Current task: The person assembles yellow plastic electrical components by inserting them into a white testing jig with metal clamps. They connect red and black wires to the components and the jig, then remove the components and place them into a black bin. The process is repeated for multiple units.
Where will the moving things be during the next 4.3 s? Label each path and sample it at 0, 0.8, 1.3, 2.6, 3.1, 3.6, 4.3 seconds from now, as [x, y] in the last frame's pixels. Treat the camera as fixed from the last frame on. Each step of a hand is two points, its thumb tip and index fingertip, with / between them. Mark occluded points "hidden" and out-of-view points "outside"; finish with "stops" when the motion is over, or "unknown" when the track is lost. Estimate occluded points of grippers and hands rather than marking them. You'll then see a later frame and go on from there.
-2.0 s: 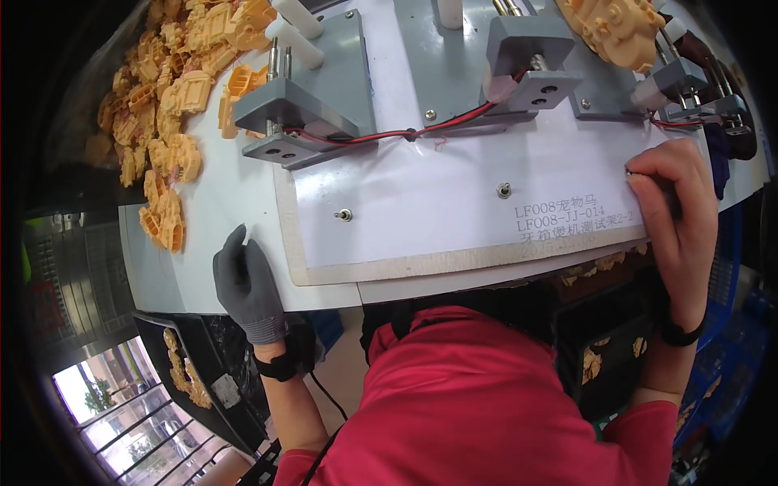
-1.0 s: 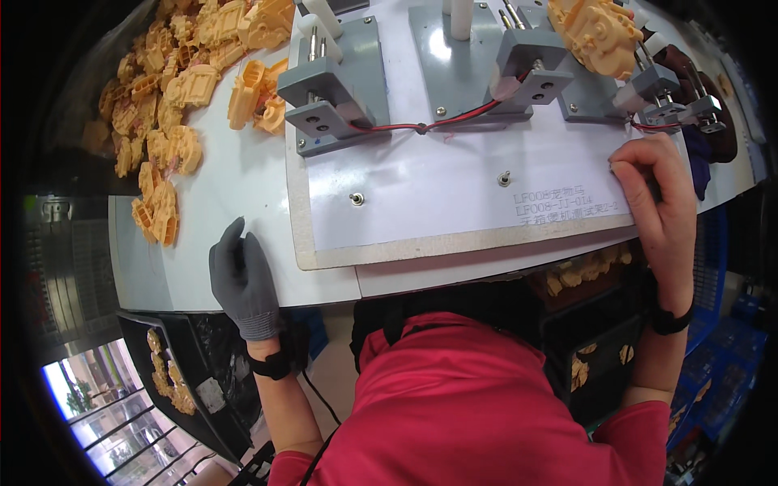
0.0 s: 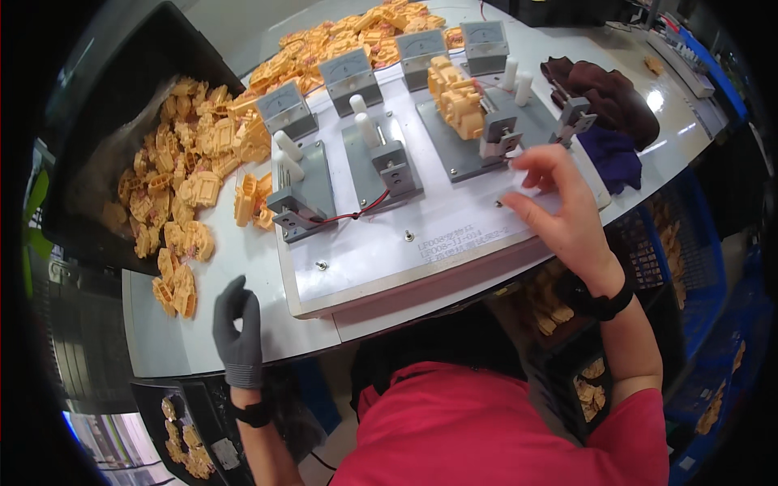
yellow plastic gearbox component: [457, 97] [194, 322] [157, 373] [187, 441] stops
yellow plastic gearbox component: [184, 292] [184, 292] [184, 292] [228, 314] [207, 307] [214, 273] [209, 243]
left hand: [249, 298]/[240, 276] [468, 54]/[469, 46] [168, 380]/[154, 366] [231, 301]/[225, 289] [202, 303]/[206, 276] [212, 283]/[223, 262] [232, 271]/[211, 232]
right hand: [509, 198]/[520, 165] [503, 157]/[506, 142] [536, 141]/[530, 117] [361, 236]/[358, 177] [328, 223]/[319, 180] [324, 231]/[317, 191] [312, 245]/[319, 215]

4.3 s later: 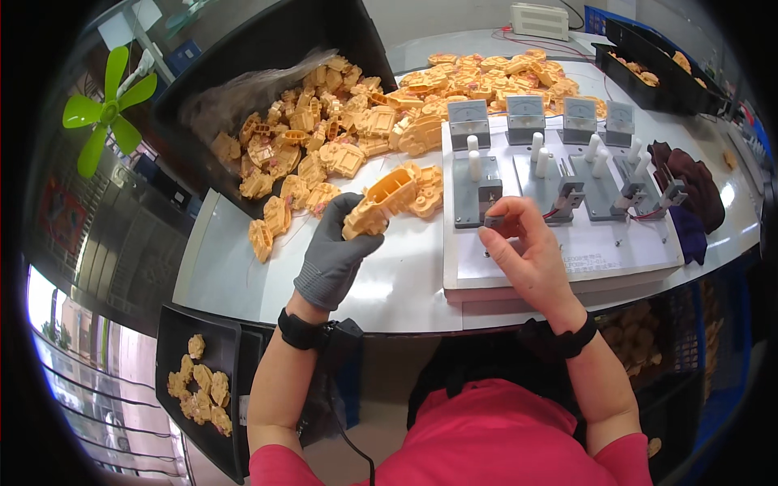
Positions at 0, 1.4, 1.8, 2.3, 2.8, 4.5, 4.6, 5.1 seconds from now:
yellow plastic gearbox component: [381, 203] [487, 159] [482, 163] [473, 163] stops
yellow plastic gearbox component: [260, 239] [260, 239] [260, 239] [260, 239] [260, 239] [266, 231] [265, 231] [284, 267]
left hand: [378, 239]/[363, 198] [455, 179]/[496, 129] [448, 181]/[495, 141] [447, 183]/[489, 138] [453, 178]/[494, 140] [282, 238]/[266, 222] [276, 239]/[263, 223] [281, 279]/[274, 255]
right hand: [482, 235]/[490, 214] [511, 270]/[506, 221] unknown

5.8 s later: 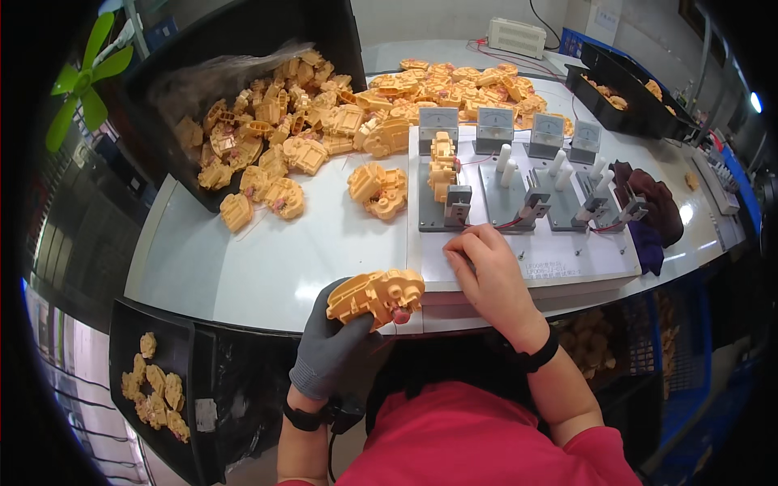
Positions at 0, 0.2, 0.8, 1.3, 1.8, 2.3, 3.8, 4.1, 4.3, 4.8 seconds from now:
yellow plastic gearbox component: [376, 299] [379, 292] [403, 287] [426, 291] [429, 298] [378, 298] [378, 280] [397, 277] [413, 255] [501, 120]
left hand: [368, 314]/[358, 277] [370, 314]/[362, 280] [387, 305]/[376, 270] [387, 291]/[388, 267] [378, 292]/[395, 271] [339, 291]/[386, 273] [323, 271]/[400, 260] [344, 264]/[409, 248] [345, 226]/[419, 231] [502, 113]/[463, 96]
right hand: [454, 253]/[455, 249] [453, 254]/[455, 251] [448, 275]/[447, 248] [449, 329]/[447, 269] [463, 328]/[457, 272] [447, 337]/[456, 286] [534, 233]/[542, 194] [533, 235]/[541, 196] [530, 238]/[535, 203] [526, 248]/[529, 220]

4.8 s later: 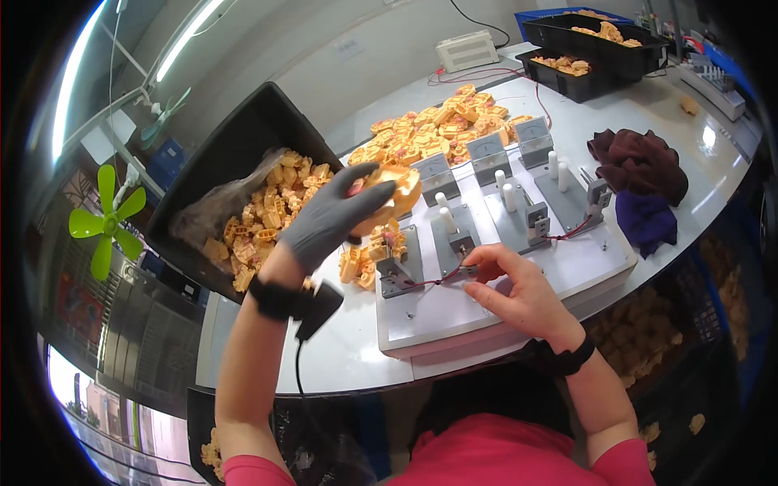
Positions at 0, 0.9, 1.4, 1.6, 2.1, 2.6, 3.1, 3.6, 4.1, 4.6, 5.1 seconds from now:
yellow plastic gearbox component: [389, 194] [430, 192] [447, 218] stops
yellow plastic gearbox component: [353, 261] [353, 261] [353, 261] [353, 261] [339, 254] [336, 323] [363, 310] [382, 291] [404, 217] [440, 180] [430, 182]
left hand: [391, 185]/[378, 172] [458, 216]/[445, 199] [355, 343]/[343, 318] [361, 338]/[353, 316] [333, 245]/[338, 242] [331, 346]/[331, 306] [374, 351]/[388, 299] [323, 282]/[402, 278] [352, 207]/[418, 212] [387, 168]/[448, 174] [375, 168]/[443, 174]
right hand: [469, 292]/[468, 263] [465, 292]/[465, 263] [498, 270]/[495, 262] [521, 280]/[518, 276] [515, 286]/[513, 280] [467, 348]/[467, 288] [401, 371]/[385, 319] [544, 246]/[552, 218] [535, 247]/[540, 221] [532, 255]/[536, 226] [532, 255]/[537, 225]

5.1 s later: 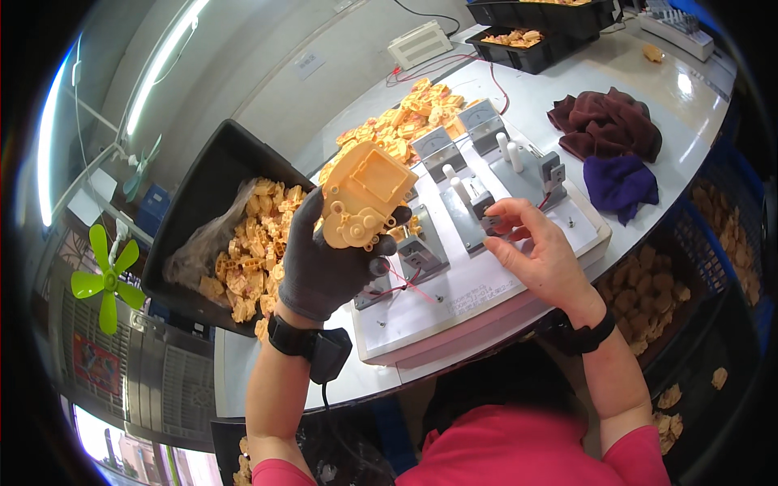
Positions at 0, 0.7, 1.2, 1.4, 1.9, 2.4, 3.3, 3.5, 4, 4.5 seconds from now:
yellow plastic gearbox component: [365, 196] [409, 139] [441, 168] [442, 169] [451, 177] [459, 186] stops
left hand: [312, 192]/[381, 183] [420, 158]/[398, 133] [430, 193]/[442, 155] [430, 189]/[446, 155] [458, 217]/[481, 184] [345, 334]/[324, 295] [355, 359]/[345, 346] stops
right hand: [491, 245]/[492, 214] [490, 246]/[496, 225] [489, 247]/[494, 225] [490, 247]/[495, 223] [491, 246]/[497, 223] [502, 233]/[515, 211] [529, 249]/[530, 244] stops

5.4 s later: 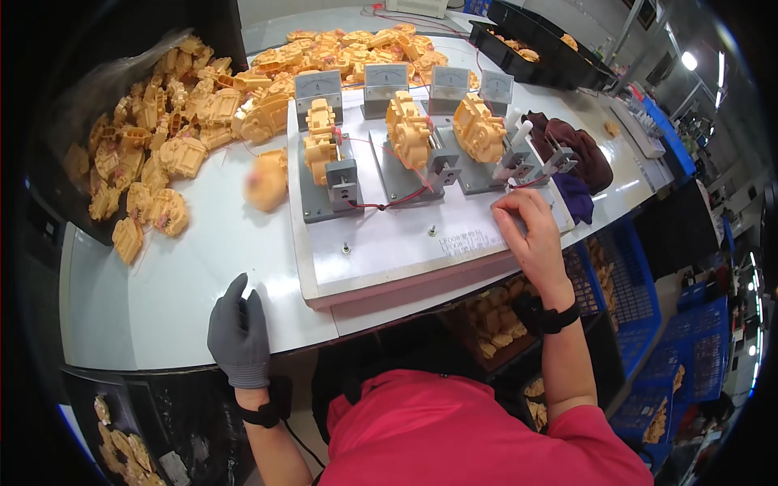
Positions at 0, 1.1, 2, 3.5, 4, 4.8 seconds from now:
right hand: [500, 213]/[502, 207] [500, 214]/[504, 206] [576, 429]/[566, 463] [571, 454]/[561, 466] [563, 454]/[552, 465] [561, 456]/[551, 466]

